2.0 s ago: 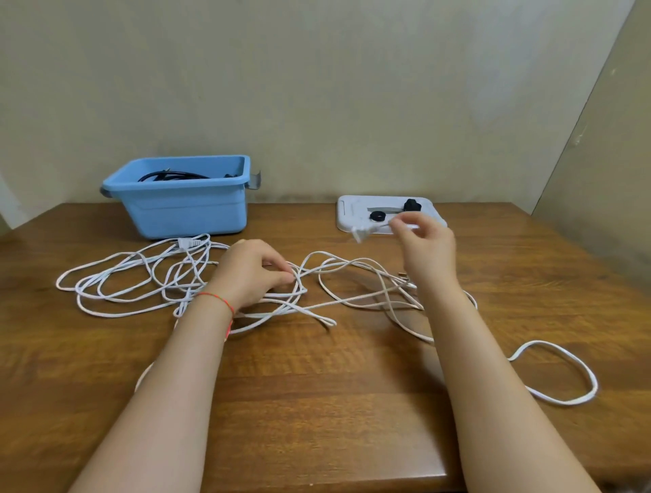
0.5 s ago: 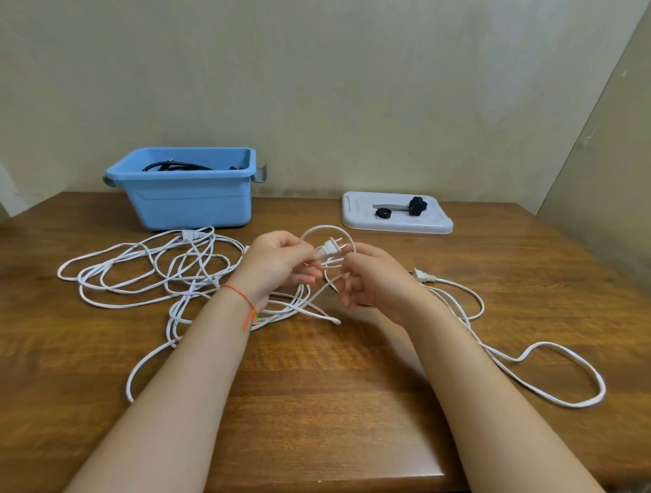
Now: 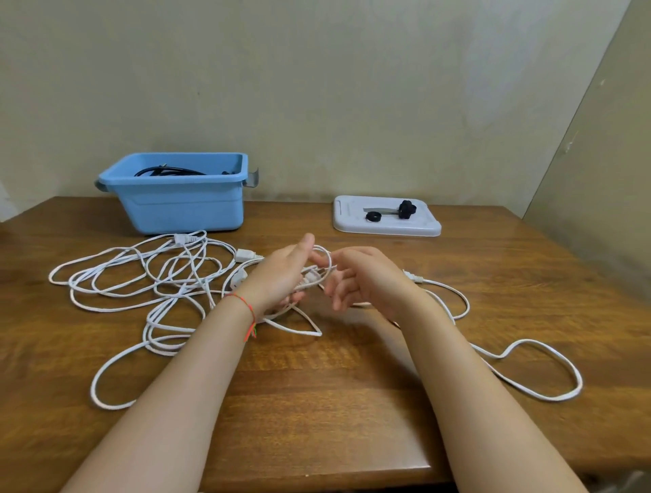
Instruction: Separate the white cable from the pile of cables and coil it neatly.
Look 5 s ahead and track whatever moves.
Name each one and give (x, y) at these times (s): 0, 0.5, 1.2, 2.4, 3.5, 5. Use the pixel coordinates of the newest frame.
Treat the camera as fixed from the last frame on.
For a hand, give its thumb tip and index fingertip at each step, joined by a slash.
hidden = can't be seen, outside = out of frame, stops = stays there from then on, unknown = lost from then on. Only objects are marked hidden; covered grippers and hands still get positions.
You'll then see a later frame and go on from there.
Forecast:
white extension cord: (376, 293) (415, 298) (446, 252) (394, 242) (348, 246) (353, 276)
left hand: (318, 240)/(324, 274) (351, 275)/(341, 273) (332, 176)/(344, 179) (312, 180)/(275, 220) (219, 200)/(228, 209) (338, 299)/(320, 298)
right hand: (335, 263)/(321, 269) (456, 287)/(456, 280) (475, 219)/(475, 227) (455, 223)/(449, 226) (365, 242)/(369, 250) (355, 287)/(363, 280)

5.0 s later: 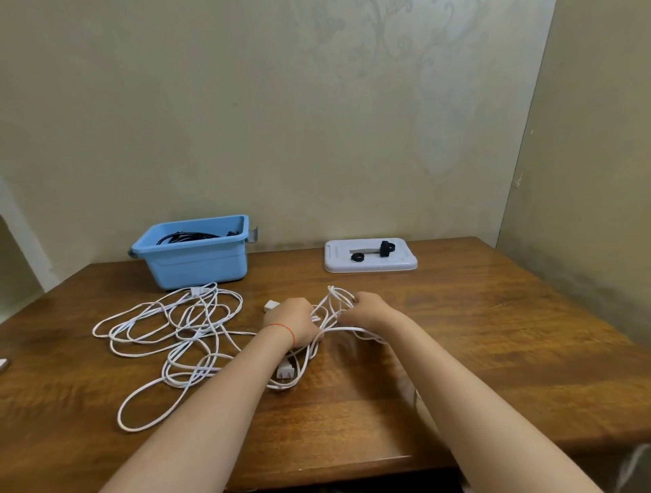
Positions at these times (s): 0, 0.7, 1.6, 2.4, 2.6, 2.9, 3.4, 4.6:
white extension cord: (336, 310) (275, 313) (331, 327) (315, 327) (322, 324) (351, 292) (333, 295) (305, 291)
left hand: (325, 330)/(310, 331) (227, 315)/(222, 321) (320, 292)/(299, 297) (303, 283)/(301, 302) (298, 286)/(298, 306) (286, 287)/(289, 306) (314, 269)/(322, 285) (241, 252)/(232, 276)
right hand: (337, 319)/(346, 312) (280, 314)/(287, 316) (324, 281)/(323, 293) (320, 309)/(317, 305) (325, 299)/(327, 309) (403, 272)/(403, 271) (340, 280)/(335, 280) (325, 284)/(329, 296)

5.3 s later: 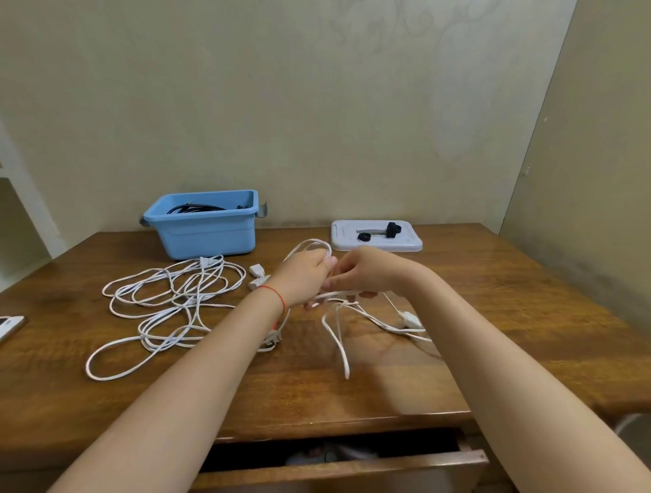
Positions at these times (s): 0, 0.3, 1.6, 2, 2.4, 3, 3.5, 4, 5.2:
white extension cord: (334, 297) (333, 295) (335, 295) (334, 298) (338, 302) (343, 306) (335, 300) (339, 290) (343, 296)
left hand: (333, 253)/(324, 275) (332, 261)/(331, 292) (340, 258)/(348, 270) (328, 273)/(332, 289) (319, 271)/(323, 288) (338, 274)/(334, 285) (332, 268)/(339, 278) (327, 238)/(333, 250) (344, 268)/(329, 280)
right hand: (321, 280)/(333, 293) (339, 268)/(353, 283) (342, 263)/(341, 255) (376, 225)/(369, 220) (367, 271)/(362, 286) (373, 267)/(352, 277) (410, 236)/(400, 232) (370, 229)/(382, 234) (353, 269)/(353, 276)

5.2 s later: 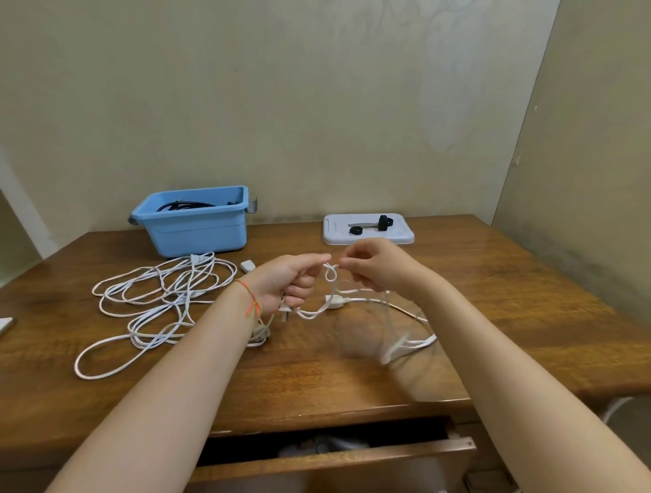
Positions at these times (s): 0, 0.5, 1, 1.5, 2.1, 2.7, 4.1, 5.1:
white extension cord: (331, 290) (326, 289) (312, 265) (313, 269) (321, 275) (316, 276) (316, 273) (297, 264)
left hand: (331, 261)/(316, 273) (338, 270)/(336, 280) (310, 252)/(312, 255) (312, 259)/(316, 266) (322, 276)/(323, 275) (324, 272)/(317, 283) (290, 239)/(281, 256) (270, 242)/(272, 256)
right hand: (340, 263)/(340, 269) (341, 266)/(336, 266) (344, 257)/(339, 260) (329, 262)/(328, 264) (336, 263)/(329, 264) (323, 256)/(317, 261) (321, 258)/(322, 268) (383, 259)/(382, 250)

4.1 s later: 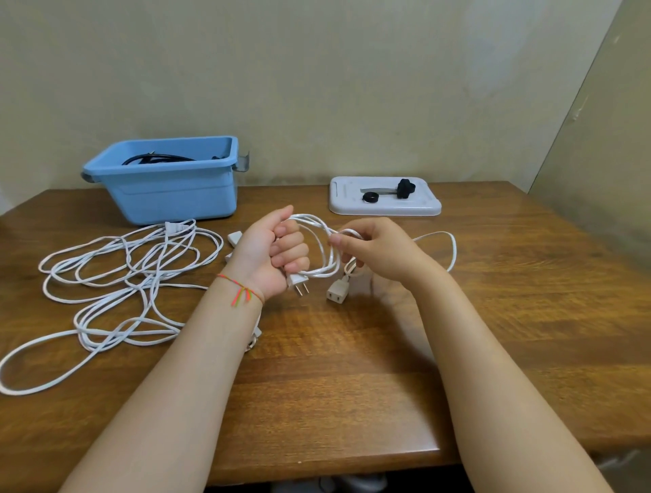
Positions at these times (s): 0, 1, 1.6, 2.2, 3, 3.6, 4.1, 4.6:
white extension cord: (323, 254) (299, 241) (280, 232) (324, 249) (328, 255) (314, 248) (286, 229) (271, 231)
left hand: (290, 208)/(277, 232) (264, 210)/(265, 230) (222, 215)/(232, 227) (326, 229)/(322, 252) (324, 224)/(294, 240) (291, 207)/(271, 233) (242, 200)/(256, 199) (238, 201)/(247, 209)
right hand: (331, 235)/(332, 248) (413, 237)/(410, 225) (359, 248)/(361, 248) (313, 265)/(325, 264) (331, 233)/(340, 237) (345, 226)/(343, 246) (369, 253)/(373, 257) (350, 228)/(355, 239)

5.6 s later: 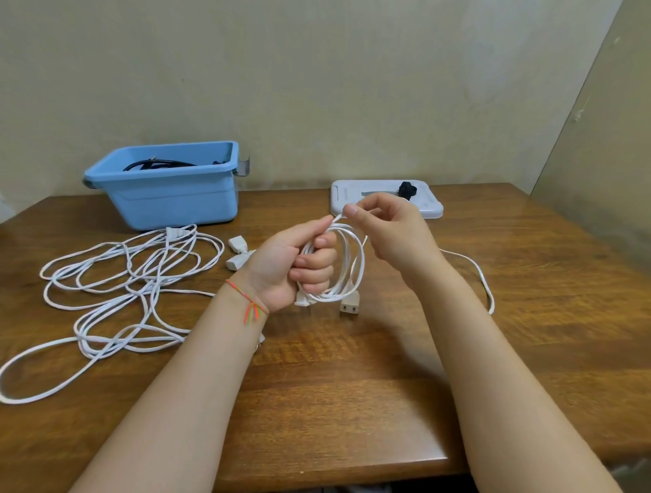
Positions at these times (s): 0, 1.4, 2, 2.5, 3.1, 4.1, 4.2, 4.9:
white extension cord: (336, 259) (278, 243) (310, 254) (316, 258) (317, 256) (324, 266) (324, 267) (323, 253)
left hand: (331, 217)/(319, 246) (240, 217)/(232, 237) (300, 208)/(306, 241) (317, 219)/(325, 245) (305, 207)/(295, 242) (332, 226)/(321, 259) (337, 228)/(323, 261) (303, 201)/(289, 240)
right hand: (347, 203)/(351, 218) (366, 222)/(370, 229) (295, 289)/(310, 298) (323, 232)/(330, 242) (325, 231)/(336, 233) (353, 222)/(350, 222) (349, 224)/(347, 228) (323, 213)/(326, 246)

